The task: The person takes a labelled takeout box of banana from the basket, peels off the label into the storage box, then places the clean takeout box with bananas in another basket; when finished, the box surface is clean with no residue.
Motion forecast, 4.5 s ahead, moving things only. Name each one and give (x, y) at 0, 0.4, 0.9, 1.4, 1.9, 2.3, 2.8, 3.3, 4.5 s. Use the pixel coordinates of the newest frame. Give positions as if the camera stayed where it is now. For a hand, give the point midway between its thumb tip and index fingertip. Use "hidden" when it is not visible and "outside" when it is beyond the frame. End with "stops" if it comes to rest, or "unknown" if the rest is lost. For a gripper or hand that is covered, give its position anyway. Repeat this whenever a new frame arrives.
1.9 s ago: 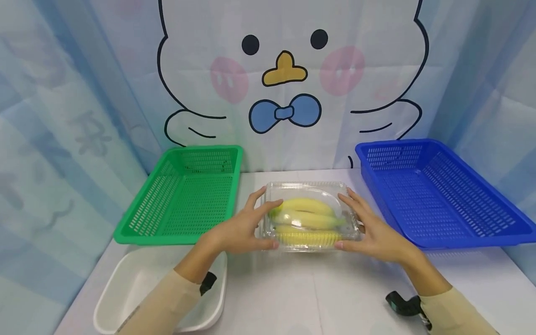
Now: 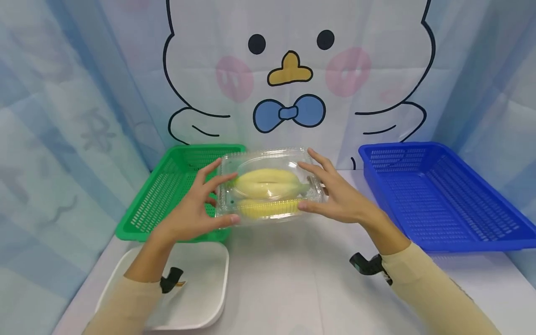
clear plastic takeout box of bananas: (268, 186) (249, 177) (220, 169) (194, 171) (190, 170) (190, 177) (189, 185) (190, 187) (196, 191)
left hand: (239, 196) (220, 186) (187, 176) (160, 175) (156, 171) (160, 177) (167, 181) (168, 181) (171, 187)
right hand: (299, 184) (278, 175) (250, 166) (226, 168) (218, 165) (218, 175) (215, 180) (212, 190) (219, 187)

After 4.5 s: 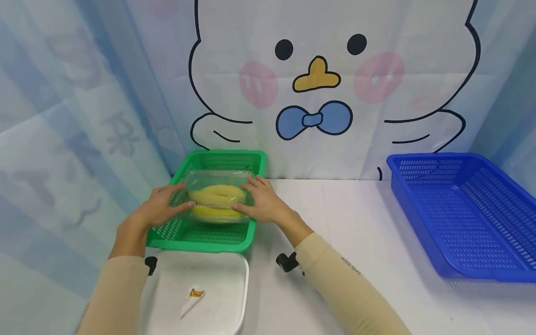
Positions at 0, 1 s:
left hand: (193, 193) (192, 182)
right hand: (240, 194) (257, 194)

